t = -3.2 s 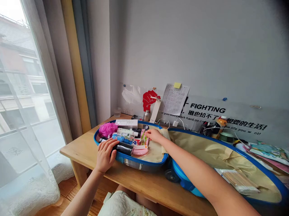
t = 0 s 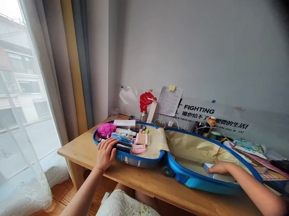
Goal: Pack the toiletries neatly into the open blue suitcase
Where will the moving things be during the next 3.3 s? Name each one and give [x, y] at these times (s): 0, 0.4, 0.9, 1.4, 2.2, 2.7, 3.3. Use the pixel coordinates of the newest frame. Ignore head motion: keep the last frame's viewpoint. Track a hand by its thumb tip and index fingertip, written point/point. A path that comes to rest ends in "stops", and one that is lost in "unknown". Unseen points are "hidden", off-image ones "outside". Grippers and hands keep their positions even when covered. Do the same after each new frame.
blue suitcase: [179, 156] [179, 156] [179, 156] [179, 156] [179, 156] [185, 157] [166, 154]
white and blue box: [214, 170] [177, 134] [140, 136] stops
left hand: [115, 147]/[118, 141] [115, 147]/[119, 141] [115, 147]/[119, 141] [115, 147]/[119, 140] [152, 165]/[155, 154] [153, 160]/[154, 158] [125, 154]/[128, 151]
right hand: [208, 168]/[204, 156] [177, 139]/[176, 126] [142, 143]/[139, 134] [140, 144]/[138, 136] unknown

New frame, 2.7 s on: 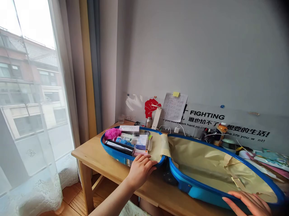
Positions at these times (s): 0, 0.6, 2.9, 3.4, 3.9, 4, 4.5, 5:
blue suitcase: [187, 163] [168, 159] [161, 159] stops
white and blue box: [142, 142] [142, 142] [129, 132] [135, 130] [161, 147] [171, 155] [196, 181] [199, 183]
left hand: [155, 165]/[156, 163] [129, 158]/[132, 155] [128, 134]/[126, 126] [135, 134]/[133, 126] [157, 152]/[162, 140] [165, 160]/[171, 148] [194, 191]/[197, 172] [197, 192]/[199, 174]

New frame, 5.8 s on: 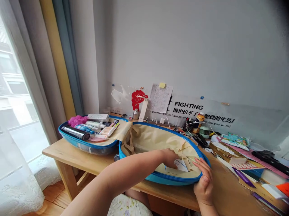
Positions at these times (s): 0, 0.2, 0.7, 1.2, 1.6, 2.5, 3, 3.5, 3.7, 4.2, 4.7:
black cylindrical bottle: [75, 133] [75, 133] [75, 133] [80, 135] [86, 131] [156, 160] [155, 164] [149, 162] stops
long white carton: [98, 118] [98, 118] [98, 118] [98, 118] [98, 118] [98, 118] [98, 118] [98, 118] [98, 118] [102, 117] [104, 115]
left hand: [178, 170]/[180, 158] [177, 153]/[178, 146] [86, 123]/[95, 122] [72, 134]/[88, 129] [81, 132]/[88, 127] [152, 166]/[158, 154] [152, 169]/[159, 162] [155, 154]/[156, 149] [128, 121]/[131, 118] [98, 120]/[103, 113] [100, 117]/[103, 113]

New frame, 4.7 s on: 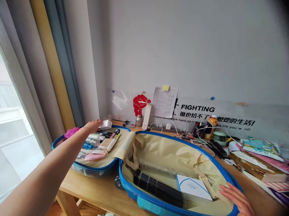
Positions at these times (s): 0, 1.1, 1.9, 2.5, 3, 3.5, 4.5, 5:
long white carton: [103, 125] [164, 170] [163, 176] [162, 176] [160, 174] stops
small blue bottle: [88, 146] [88, 146] [88, 146] [88, 146] [88, 146] [115, 148] [173, 151] [184, 167]
left hand: [99, 127]/[103, 122] [160, 178]/[166, 159] [161, 181]/[161, 167] [155, 173]/[153, 168] [125, 135]/[133, 131] unknown

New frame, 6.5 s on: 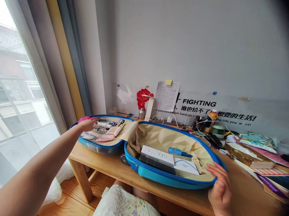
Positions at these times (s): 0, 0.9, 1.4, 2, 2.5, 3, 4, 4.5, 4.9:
clear spray bottle: [99, 128] [109, 116] [159, 127] [154, 135] [153, 142] [152, 145] stops
small white bottle: [104, 125] [104, 125] [104, 125] [104, 125] [104, 125] [104, 125] [104, 125] [104, 125] [117, 113]
left hand: [92, 128]/[98, 124] [104, 120]/[107, 114] [150, 131]/[153, 124] [149, 138]/[152, 133] [146, 144]/[151, 140] [147, 147]/[150, 143] [114, 123]/[119, 117] [101, 128]/[105, 124] [114, 117]/[115, 112]

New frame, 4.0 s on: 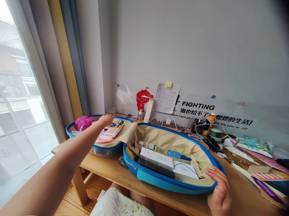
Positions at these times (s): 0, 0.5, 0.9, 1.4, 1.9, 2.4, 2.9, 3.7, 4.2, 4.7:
pack of cotton swabs: [112, 131] [112, 131] [112, 131] [112, 131] [112, 131] [112, 131] [112, 131] [127, 126] [138, 122] [189, 168]
small white bottle: [102, 125] [103, 125] [116, 114] [156, 136] [153, 140] [152, 143] [153, 144] [150, 142] stops
left hand: [112, 123]/[117, 118] [99, 128]/[103, 124] [113, 118]/[114, 113] [150, 140]/[152, 135] [147, 144]/[150, 141] [146, 144]/[150, 143] [147, 144]/[153, 142] [120, 134]/[114, 127] [137, 129]/[135, 116] [183, 176]/[191, 154]

